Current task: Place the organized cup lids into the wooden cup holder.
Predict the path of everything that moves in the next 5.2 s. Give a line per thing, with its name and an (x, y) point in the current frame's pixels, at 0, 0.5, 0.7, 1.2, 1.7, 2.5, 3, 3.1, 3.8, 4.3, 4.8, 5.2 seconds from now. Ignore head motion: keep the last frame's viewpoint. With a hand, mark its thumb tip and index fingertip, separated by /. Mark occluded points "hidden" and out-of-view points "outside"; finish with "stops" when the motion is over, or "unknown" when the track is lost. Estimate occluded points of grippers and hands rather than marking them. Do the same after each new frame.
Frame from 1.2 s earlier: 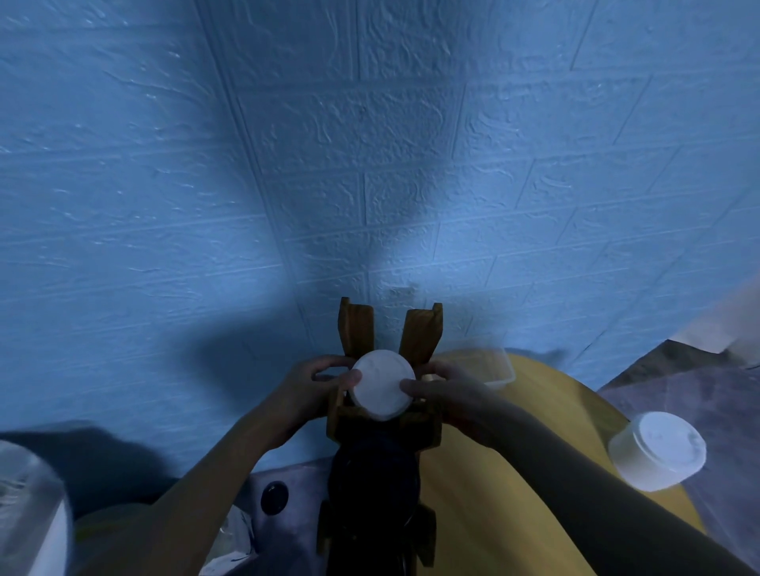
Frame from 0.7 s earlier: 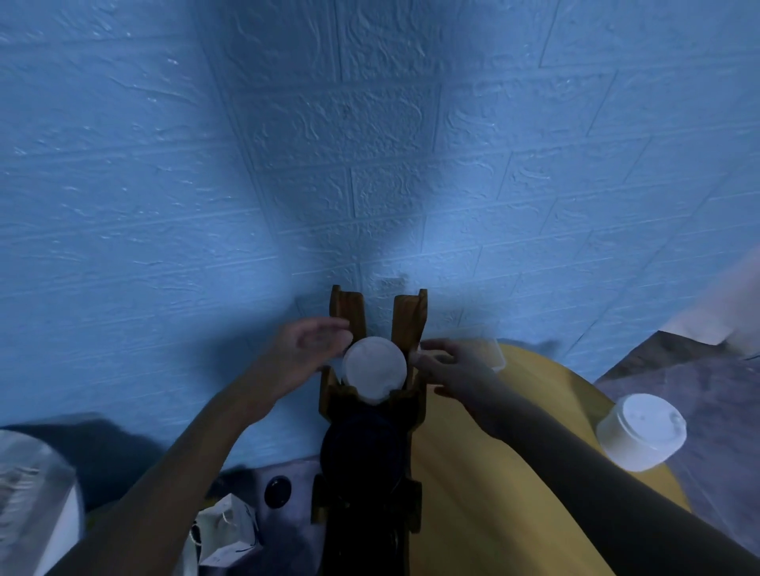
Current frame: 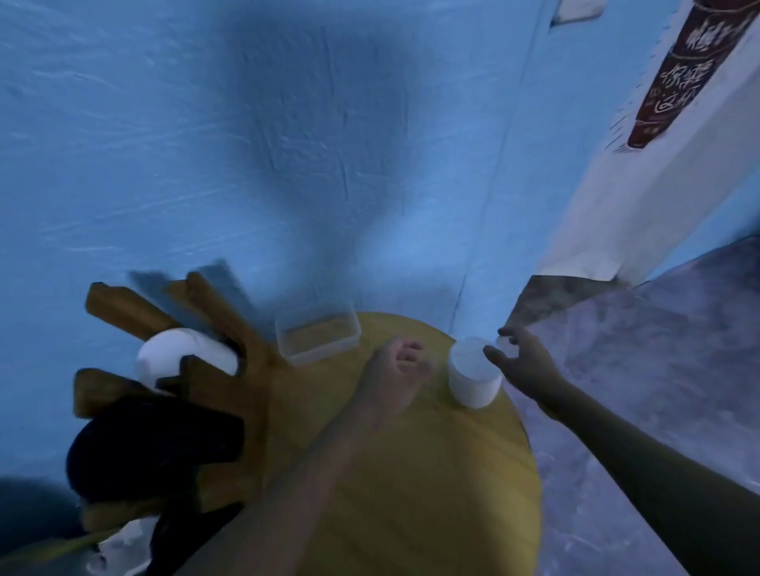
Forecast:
stack of white cup lids: (475, 362) (446, 369) (396, 379) (363, 369) (330, 365) (99, 327) (146, 345) (150, 347) (148, 353) stops
stack of white cup lids: (474, 391) (449, 404) (401, 415) (379, 412) (379, 412) (379, 412) (379, 412) (379, 412) (379, 412) (377, 401) (371, 388) (249, 324)
left hand: (439, 362)/(424, 350) (440, 378)/(430, 378) (390, 389)/(385, 387) (353, 384)/(353, 382) (317, 376)/(315, 366) (62, 332)/(71, 317) (119, 353)/(123, 337) (123, 354)/(123, 332) (241, 354)/(233, 326) (372, 404)/(349, 391) (365, 392)/(349, 376) (207, 338)/(189, 308)
right hand: (482, 347)/(498, 332) (453, 362)/(457, 357) (403, 374)/(407, 379) (367, 368)/(378, 365) (327, 368)/(343, 361) (112, 334)/(143, 307) (149, 351)/(184, 329) (151, 351)/(190, 327) (318, 371)/(327, 363) (391, 392)/(402, 376) (385, 380)/(386, 370) (267, 323)/(269, 307)

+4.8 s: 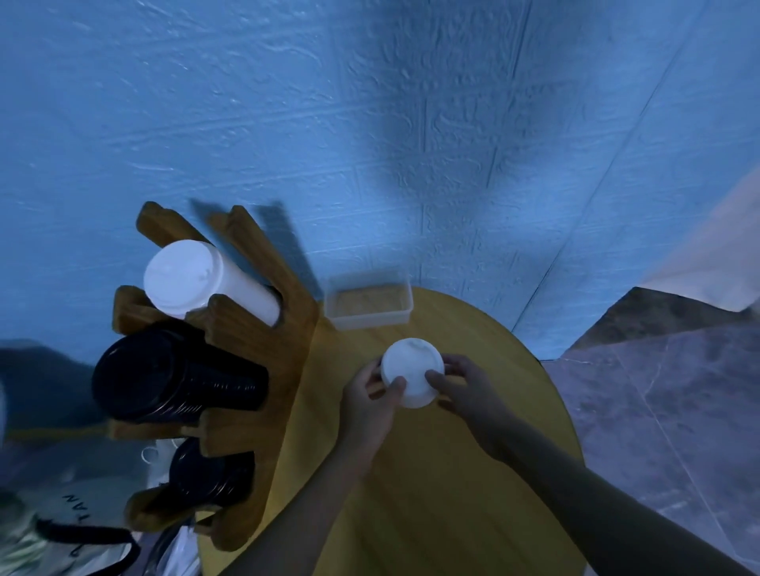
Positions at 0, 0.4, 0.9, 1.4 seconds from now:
stack of white cup lids: (412, 372) (288, 275) (185, 252) (201, 257)
left hand: (404, 376)/(389, 354) (231, 279)/(217, 242) (112, 247)/(119, 229) (143, 260)/(142, 233)
right hand: (428, 370)/(432, 358) (299, 276)/(307, 258) (159, 232)/(186, 233) (166, 252)/(188, 246)

